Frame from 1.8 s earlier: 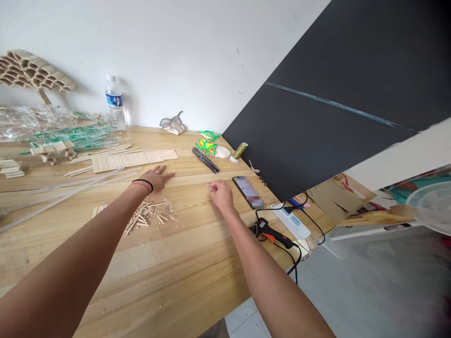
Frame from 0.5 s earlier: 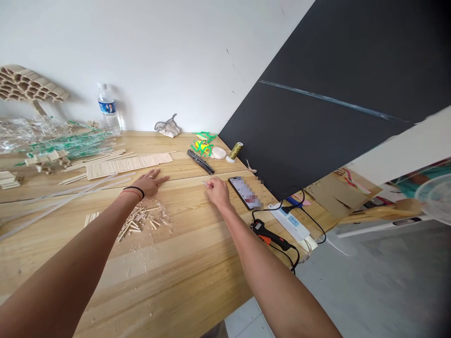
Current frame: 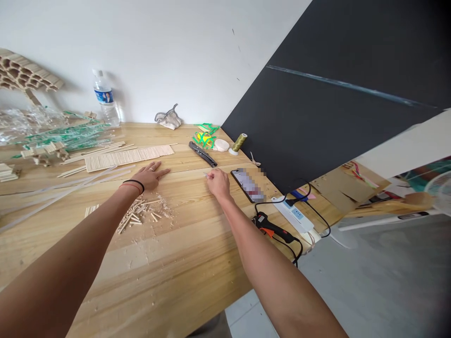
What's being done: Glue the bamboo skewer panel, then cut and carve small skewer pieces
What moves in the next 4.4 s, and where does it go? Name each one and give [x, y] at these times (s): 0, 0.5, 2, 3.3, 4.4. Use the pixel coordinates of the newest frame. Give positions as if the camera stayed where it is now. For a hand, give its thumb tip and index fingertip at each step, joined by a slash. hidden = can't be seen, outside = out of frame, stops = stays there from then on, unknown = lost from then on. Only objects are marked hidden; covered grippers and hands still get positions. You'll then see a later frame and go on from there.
short translucent glue stick stub: [206, 174] [204, 174] [227, 178] [221, 182] [221, 185]
right hand: [211, 178]/[206, 178] [208, 177]/[202, 177] [231, 182]/[227, 181] [225, 186]/[219, 186] [224, 188]/[219, 187]

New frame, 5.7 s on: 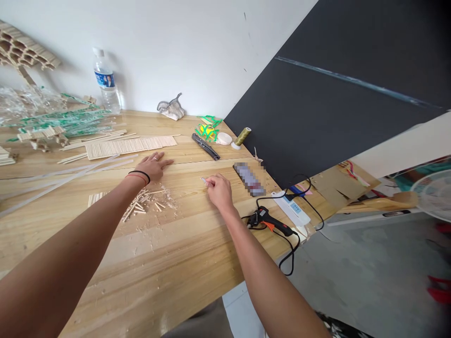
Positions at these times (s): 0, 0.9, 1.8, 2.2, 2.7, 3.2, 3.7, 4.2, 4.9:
short translucent glue stick stub: [205, 180] [208, 179] [198, 169] [195, 175] [210, 171] [210, 168] [190, 177] [198, 172] [202, 176]
right hand: [209, 183]/[203, 184] [211, 181]/[206, 180] [204, 173]/[198, 172] [203, 177]/[198, 175] [214, 175]/[210, 175] [213, 171]/[208, 171] [197, 179]/[192, 180] [203, 174]/[199, 176] [205, 179]/[201, 181]

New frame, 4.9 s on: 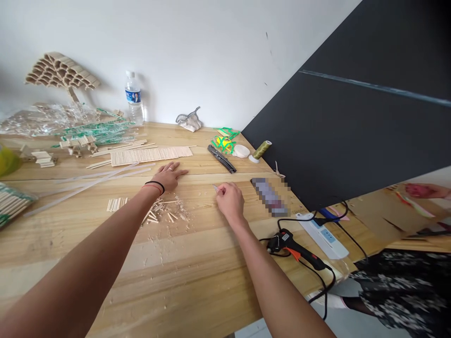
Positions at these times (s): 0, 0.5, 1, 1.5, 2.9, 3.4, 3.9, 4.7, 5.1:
black and orange hot glue gun: [297, 248] [297, 248] [297, 248] [297, 248] [297, 248] [297, 248] [297, 248] [294, 249] [281, 243]
short translucent glue stick stub: [216, 189] [189, 205] [193, 193] [231, 199] [227, 192] [241, 207] hidden hidden hidden
right hand: [220, 192]/[215, 193] [199, 209]/[193, 210] [201, 196]/[195, 197] [235, 203]/[230, 203] [230, 195]/[224, 195] [243, 211]/[239, 208] [242, 223]/[241, 218] [290, 258]/[294, 242] [284, 252]/[276, 244]

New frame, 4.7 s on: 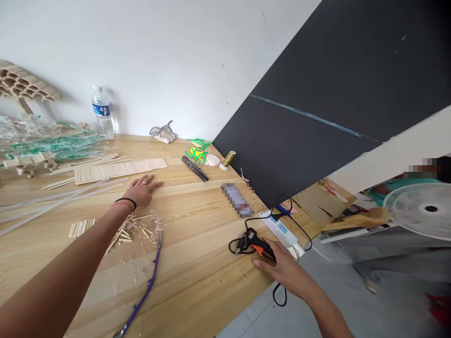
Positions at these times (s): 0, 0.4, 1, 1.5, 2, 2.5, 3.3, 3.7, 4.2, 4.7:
black and orange hot glue gun: [261, 245] [250, 242] [249, 170] [244, 179] [239, 182] stops
purple double-ended carving knife: [150, 285] [150, 285] [150, 285] [150, 285] [153, 271] [172, 268] [168, 272] outside outside [180, 271]
small panel of short skewer pieces: [82, 227] [82, 227] [82, 227] [82, 227] [82, 227] [82, 227] [47, 242] [50, 240] [52, 237] [48, 237]
left hand: [152, 188]/[161, 182] [151, 189]/[161, 183] [150, 189]/[160, 183] [151, 191]/[161, 184] [147, 188]/[155, 175] [62, 229]/[72, 221] [41, 251]/[50, 234] [45, 251]/[52, 234] [49, 248]/[57, 230] [49, 244]/[50, 222]
right hand: [257, 254]/[259, 239] [253, 250]/[246, 243] [250, 176]/[253, 176] [239, 178]/[240, 177] [151, 256]/[161, 247] [173, 251]/[172, 255] [147, 281]/[151, 280] outside outside [164, 282]/[163, 289]

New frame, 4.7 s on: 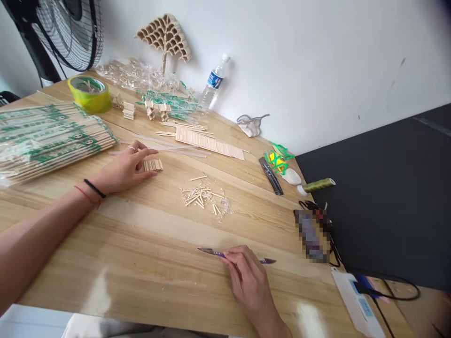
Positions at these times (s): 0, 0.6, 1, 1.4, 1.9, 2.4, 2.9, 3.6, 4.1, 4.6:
purple double-ended carving knife: [236, 256] [236, 249] [238, 247] [241, 249] [242, 248] [243, 249] [237, 248] stops
left hand: [158, 171]/[158, 155] [198, 246]/[191, 248] [207, 232]/[193, 235] [209, 249]/[191, 250] [208, 243]/[193, 250] [203, 231]/[194, 238] [206, 230]/[195, 233] stops
right hand: [227, 257]/[225, 260] [226, 249]/[226, 252] [223, 247]/[224, 256] [218, 248]/[222, 258] [220, 245]/[224, 256] stops

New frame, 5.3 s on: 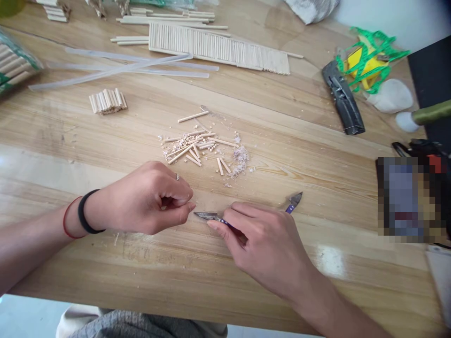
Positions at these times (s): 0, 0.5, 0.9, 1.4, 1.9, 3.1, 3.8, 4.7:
purple double-ended carving knife: [243, 226] [248, 220] [244, 226] [243, 224] [253, 217] [285, 211] [280, 208] [279, 208]
right hand: [214, 217]/[226, 234] [217, 212]/[227, 228] [212, 216]/[224, 231] [214, 215]/[226, 231] [226, 209]/[234, 217] [253, 209]/[259, 218] [247, 208]/[253, 214] [247, 206]/[252, 212]

